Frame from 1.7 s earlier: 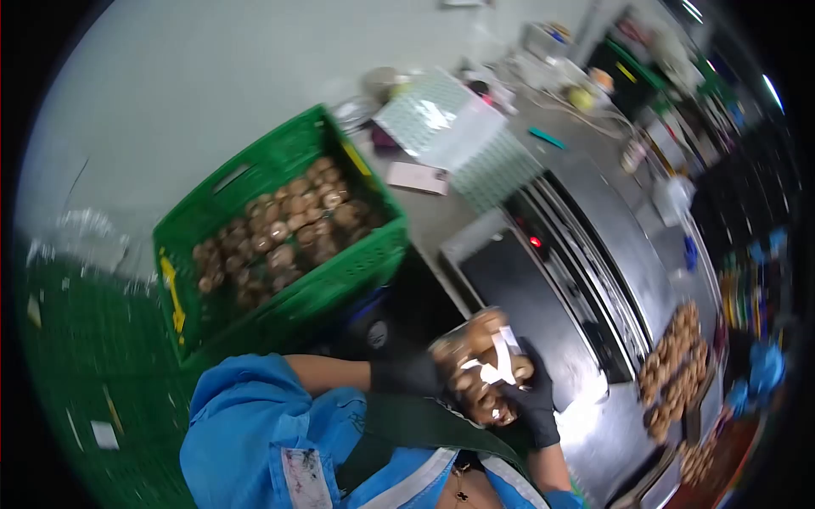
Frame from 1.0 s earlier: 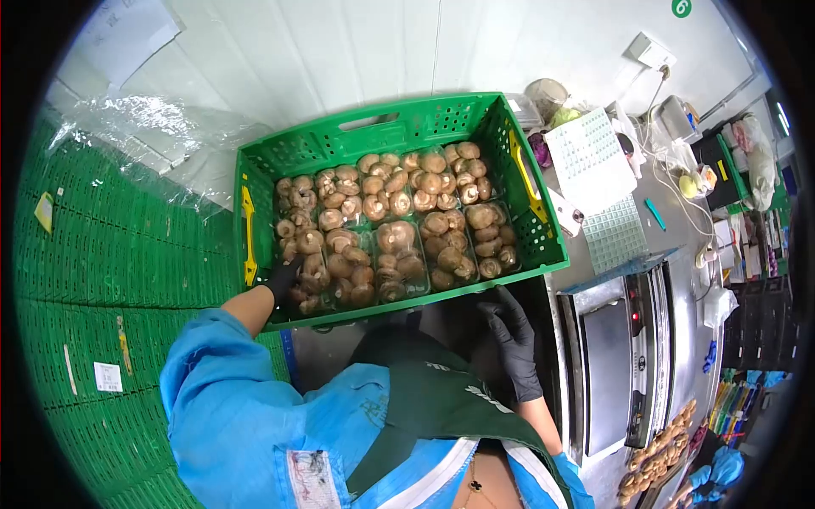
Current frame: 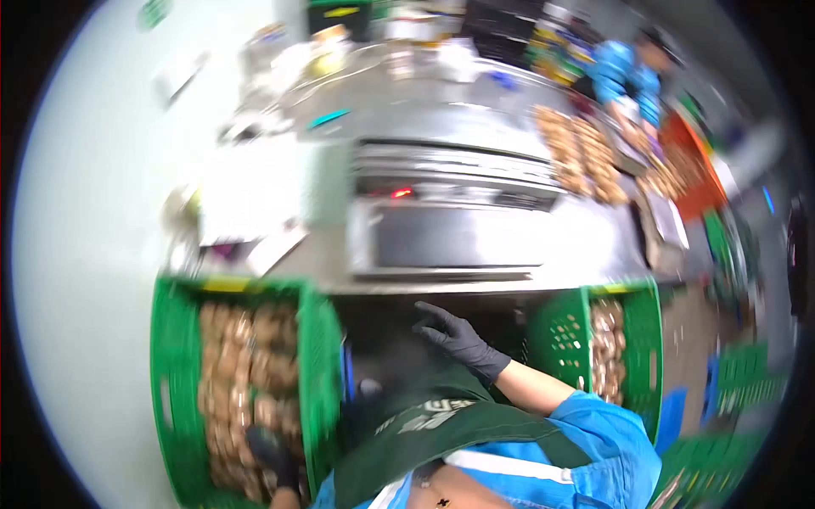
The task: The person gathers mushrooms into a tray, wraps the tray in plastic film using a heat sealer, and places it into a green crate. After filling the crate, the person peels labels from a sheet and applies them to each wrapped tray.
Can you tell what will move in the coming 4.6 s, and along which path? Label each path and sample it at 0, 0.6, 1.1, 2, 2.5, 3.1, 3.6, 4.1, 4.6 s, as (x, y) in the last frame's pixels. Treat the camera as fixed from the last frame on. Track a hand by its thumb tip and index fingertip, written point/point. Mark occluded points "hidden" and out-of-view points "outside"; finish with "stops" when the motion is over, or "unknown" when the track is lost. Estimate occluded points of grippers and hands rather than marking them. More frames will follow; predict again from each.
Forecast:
white sheet of green labels: (252, 188) (248, 187) (227, 176) (540, 205) (635, 307) (555, 290) (609, 331) (620, 357) (602, 368)
left hand: (286, 425)/(262, 410) (264, 219)/(252, 212) (226, 190)/(220, 195) (524, 156)/(531, 111) (670, 286)/(679, 278) (638, 241)/(640, 230) (652, 290)/(654, 285) (655, 324)/(651, 322) (641, 339)/(641, 334)
right hand: (423, 328)/(419, 303) (548, 234)/(538, 232) (476, 230)/(467, 222) (610, 234)/(611, 225) (664, 363)/(671, 356) (604, 316)/(606, 317) (650, 324)/(648, 310) (664, 357)/(662, 347) (664, 344)/(663, 341)

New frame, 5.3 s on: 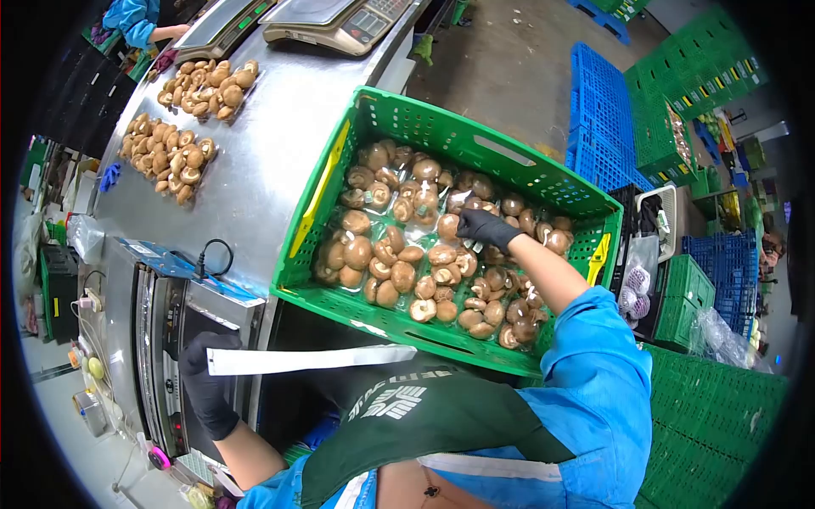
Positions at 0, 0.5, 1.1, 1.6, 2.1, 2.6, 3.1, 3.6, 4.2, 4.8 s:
white sheet of green labels: (309, 360) (210, 236) (348, 273) (345, 275) (359, 291) (362, 307) (371, 339) (380, 351) (398, 354) (324, 319)
left hand: (234, 352)/(229, 345) (61, 336)/(65, 310) (287, 348)/(287, 338) (274, 291)/(248, 257) (298, 326)/(281, 282) (266, 334)/(254, 323) (283, 357)/(260, 333) (244, 361)/(237, 346) (260, 304)/(255, 300) (199, 293)/(206, 284)
right hand: (457, 236)/(460, 226) (506, 245)/(509, 228) (561, 230)/(563, 224) (405, 246)/(397, 214) (430, 266)/(421, 228) (465, 283)/(465, 269) (479, 289)/(473, 275) (475, 292)/(462, 296) (455, 310)/(454, 296) (520, 339)/(526, 332)

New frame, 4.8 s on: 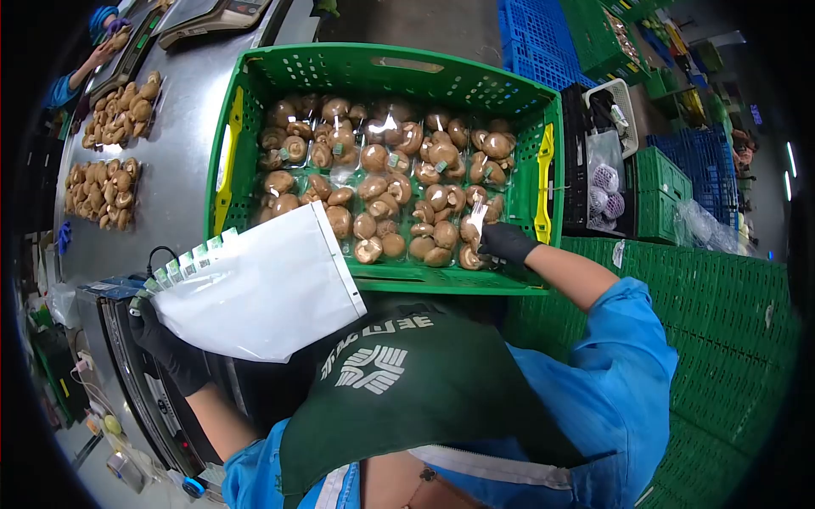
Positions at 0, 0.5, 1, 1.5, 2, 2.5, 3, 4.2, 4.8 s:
white sheet of green labels: (261, 286) (251, 291) (228, 336) (248, 372) (228, 363) (246, 398) (238, 447) (456, 500) outside
left hand: (140, 300)/(145, 289) (135, 312)/(140, 299) (129, 380)/(131, 370) (158, 403)/(149, 395) (165, 345)/(156, 339) (170, 413)/(164, 409) (216, 485)/(206, 485) outside outside
right hand: (480, 257)/(486, 248) (439, 247)/(444, 229) (392, 237)/(388, 213) (312, 213)/(314, 207) (220, 327)/(215, 308) (277, 244)/(280, 232) (153, 297)/(164, 300) (326, 508)/(323, 508) (385, 498)/(386, 497)

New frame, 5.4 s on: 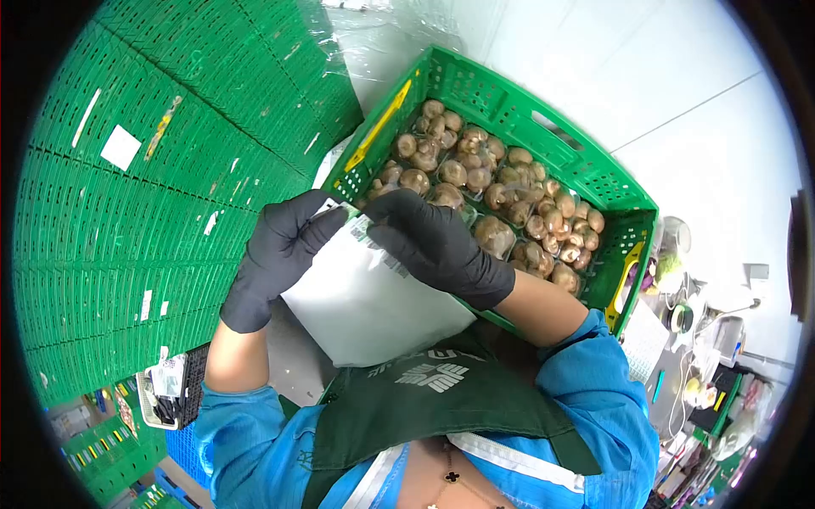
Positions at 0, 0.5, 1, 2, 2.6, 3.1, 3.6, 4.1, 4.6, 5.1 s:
white sheet of green labels: (369, 293) (315, 291) (280, 324) (261, 283) (279, 236) (359, 251) (496, 119) (390, 225) (373, 236) (373, 233)
left hand: (343, 218)/(341, 203) (254, 222)/(259, 221) (201, 285)/(203, 286) (201, 267)/(210, 275) (233, 214)/(247, 220) (326, 175)/(330, 171) (125, 217)/(134, 206) (309, 299)/(321, 291) (321, 290)/(285, 252) (298, 298)/(275, 252)
right hand: (374, 239)/(375, 213) (402, 186)/(410, 175) (443, 232)/(459, 224) (414, 130)/(423, 116) (459, 147)/(461, 127) (416, 191)/(414, 175) (523, 209)/(535, 205) (497, 222)/(488, 200) (468, 251)/(467, 203) (484, 247)/(481, 213)

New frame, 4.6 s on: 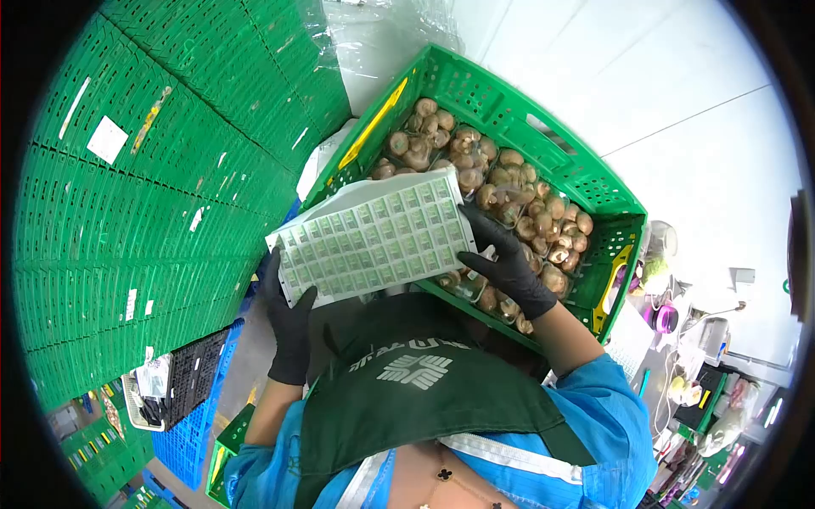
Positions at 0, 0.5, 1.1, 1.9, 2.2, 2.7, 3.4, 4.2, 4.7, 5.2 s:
white sheet of green labels: (372, 238) (366, 230) (361, 280) (346, 257) (337, 263) (385, 216) (381, 198) (637, 375) stops
left hand: (314, 291)/(277, 252) (293, 301)/(269, 253) (267, 279)/(260, 268) (261, 246)/(260, 242) (256, 246)/(254, 242) (300, 163)/(298, 158) (319, 122)/(323, 115) (505, 488)/outside outside outside
right hand: (465, 254)/(466, 206) (484, 250)/(482, 217) (483, 267)/(479, 247) (535, 238)/(544, 238) (565, 236)/(576, 232) (583, 231)/(586, 218) (576, 243)/(602, 222) (531, 459)/(575, 462) outside outside

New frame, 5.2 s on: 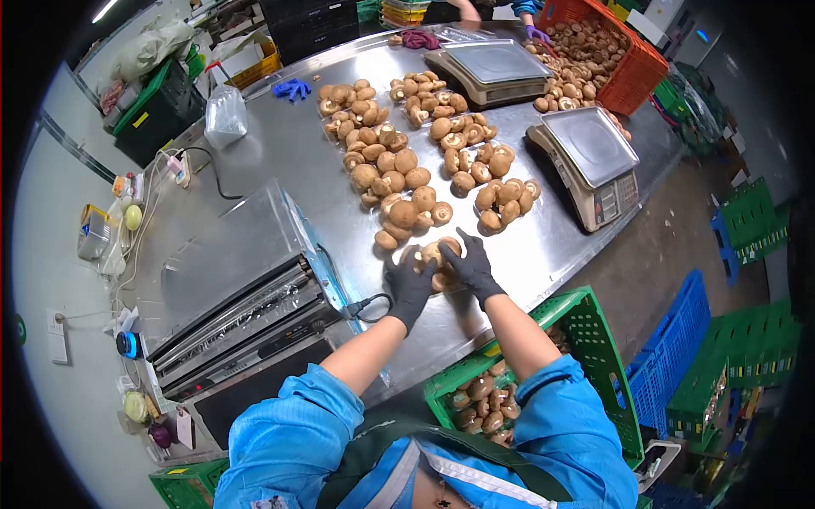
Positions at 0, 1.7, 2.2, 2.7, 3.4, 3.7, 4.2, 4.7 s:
clear tray of brown mushrooms: (430, 265) (169, 297) (208, 289) (196, 361) (302, 446) (283, 483) (436, 433) (548, 347)
clear plastic wrapping film: hidden (183, 353) (187, 288) (179, 364) (300, 444) (282, 478) (438, 430) (548, 347)
left hand: (435, 264)/(416, 246) (143, 363)/(146, 345) (171, 291)/(172, 278) (149, 356)/(160, 353) (271, 453)/(282, 449) (272, 462)/(281, 451) (378, 434)/(392, 422) (408, 298)/(407, 284)
right hand: (442, 251)/(461, 230) (261, 303)/(257, 286) (205, 256)/(209, 252) (205, 312)/(217, 315) (327, 425)/(326, 426) (281, 476)/(267, 468) (478, 445)/(484, 416) (570, 334)/(593, 332)

